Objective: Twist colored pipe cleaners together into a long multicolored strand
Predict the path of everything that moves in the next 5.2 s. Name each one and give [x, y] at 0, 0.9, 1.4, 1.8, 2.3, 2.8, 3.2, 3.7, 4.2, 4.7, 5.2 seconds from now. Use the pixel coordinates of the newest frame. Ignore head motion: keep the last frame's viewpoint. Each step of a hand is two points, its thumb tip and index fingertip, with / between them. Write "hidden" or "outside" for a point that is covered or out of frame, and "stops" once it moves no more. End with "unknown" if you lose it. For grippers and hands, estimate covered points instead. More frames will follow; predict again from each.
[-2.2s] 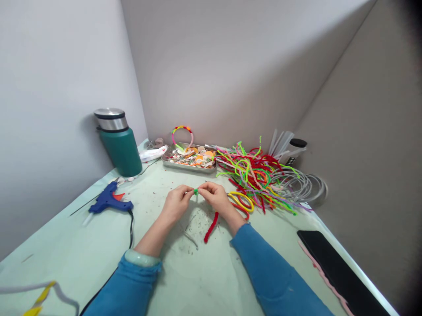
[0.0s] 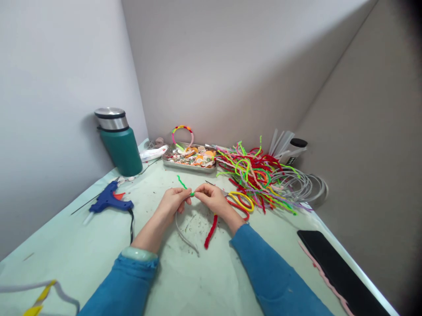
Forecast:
green pipe cleaner: [185, 186] [192, 185] [195, 191] [194, 204] [191, 202] [191, 206] [187, 208] [191, 206] [196, 199] [188, 186] [187, 187]
left hand: [193, 188]/[190, 201] [192, 192]/[197, 189] [193, 190]/[194, 193] [196, 191]/[195, 197] [193, 191]/[193, 199] [195, 193]/[192, 202] [195, 194]/[192, 203] [195, 200]/[197, 200] [195, 196]/[194, 195] [196, 193]/[192, 198] [194, 192]/[189, 200]

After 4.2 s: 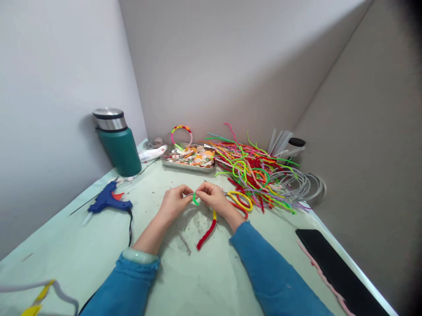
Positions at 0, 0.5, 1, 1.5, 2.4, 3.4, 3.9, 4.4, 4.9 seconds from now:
green pipe cleaner: [195, 199] [188, 186] [187, 188] [190, 183] [191, 188] [194, 190] [193, 196] [195, 201] [192, 202]

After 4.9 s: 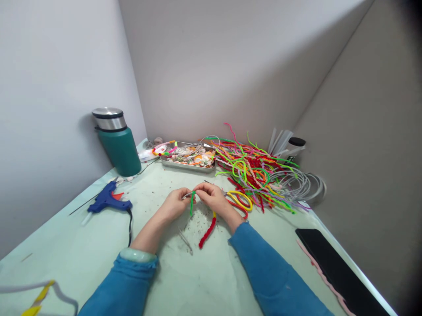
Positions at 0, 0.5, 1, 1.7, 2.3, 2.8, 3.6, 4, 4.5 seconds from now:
green pipe cleaner: [192, 202] [196, 197] [185, 187] [191, 184] [195, 190] [193, 194] [194, 196] [196, 197] [187, 188]
left hand: [195, 199]/[195, 200] [196, 196]/[194, 198] [195, 192]/[194, 199] [192, 191]/[194, 188] [191, 193]/[196, 191] [193, 192]/[194, 194] [194, 198]/[195, 196] [194, 196]/[193, 195] [195, 192]/[192, 200]

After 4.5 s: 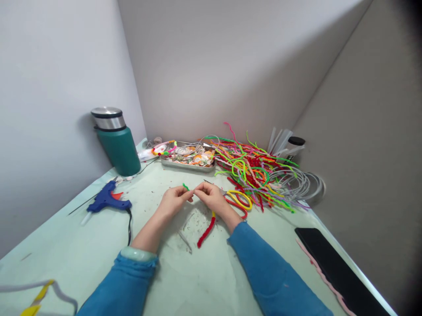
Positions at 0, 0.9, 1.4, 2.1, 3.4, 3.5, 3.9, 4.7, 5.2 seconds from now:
green pipe cleaner: [187, 188] [192, 185] [194, 191] [191, 199] [193, 193] [189, 189] [186, 191] [197, 196] [198, 197]
left hand: [195, 191]/[192, 200] [193, 192]/[195, 187] [193, 192]/[194, 192] [195, 192]/[192, 200] [193, 193]/[193, 194] [193, 192]/[192, 198] [192, 194]/[188, 203] [194, 196]/[192, 202] [194, 197]/[193, 202]
right hand: [196, 192]/[196, 194] [200, 188]/[199, 190] [197, 191]/[196, 192] [197, 192]/[197, 194] [197, 190]/[198, 192] [197, 191]/[198, 193] [196, 193]/[196, 196] [192, 148]/[194, 150] [175, 159]/[177, 151]

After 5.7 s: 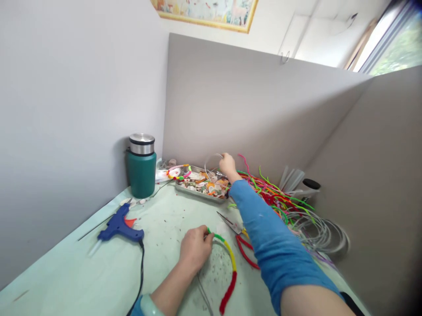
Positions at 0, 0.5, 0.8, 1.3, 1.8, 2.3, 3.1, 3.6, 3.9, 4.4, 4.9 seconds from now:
small bunch of bare grey headbands: [215, 167] [219, 176] [215, 165] [229, 213] [219, 246] [213, 229] [216, 241] [217, 242] [216, 235] [241, 237] [321, 228]
left hand: [211, 235]/[209, 241] [211, 235]/[209, 240] [211, 235]/[210, 240] [206, 224]/[209, 214] [215, 226]/[219, 235] [199, 215]/[205, 216] [205, 220]/[213, 226] [212, 225]/[219, 229] [209, 225]/[219, 224] [210, 221]/[216, 224] [217, 232]/[217, 227]
right hand: [223, 162]/[221, 158] [227, 169]/[228, 168] [220, 155]/[218, 153] [243, 201]/[238, 200] [229, 220]/[227, 224] [232, 214]/[226, 213] [237, 220]/[228, 217] [231, 218]/[224, 216] [234, 213]/[231, 211] [269, 216]/[261, 223] [343, 210]/[335, 212]

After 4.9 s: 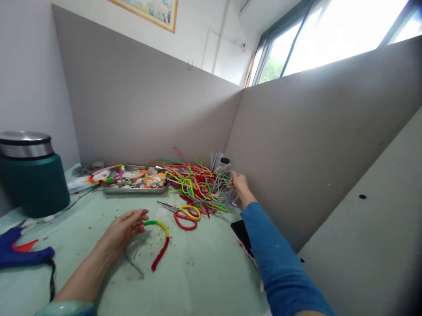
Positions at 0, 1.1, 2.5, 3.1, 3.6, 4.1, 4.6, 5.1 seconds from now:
left hand: [145, 214]/[147, 211] [148, 214]/[151, 214] [136, 229]/[137, 230] [147, 219]/[142, 229] [145, 218]/[142, 222] [144, 223]/[151, 216] [145, 222]/[148, 223] [149, 220]/[143, 232]
right hand: [233, 172]/[231, 175] [224, 186]/[225, 184] [153, 221]/[152, 218] [150, 222]/[150, 224] [151, 221]/[152, 223] [153, 219]/[153, 222] [152, 221]/[152, 224] [152, 222]/[149, 221]

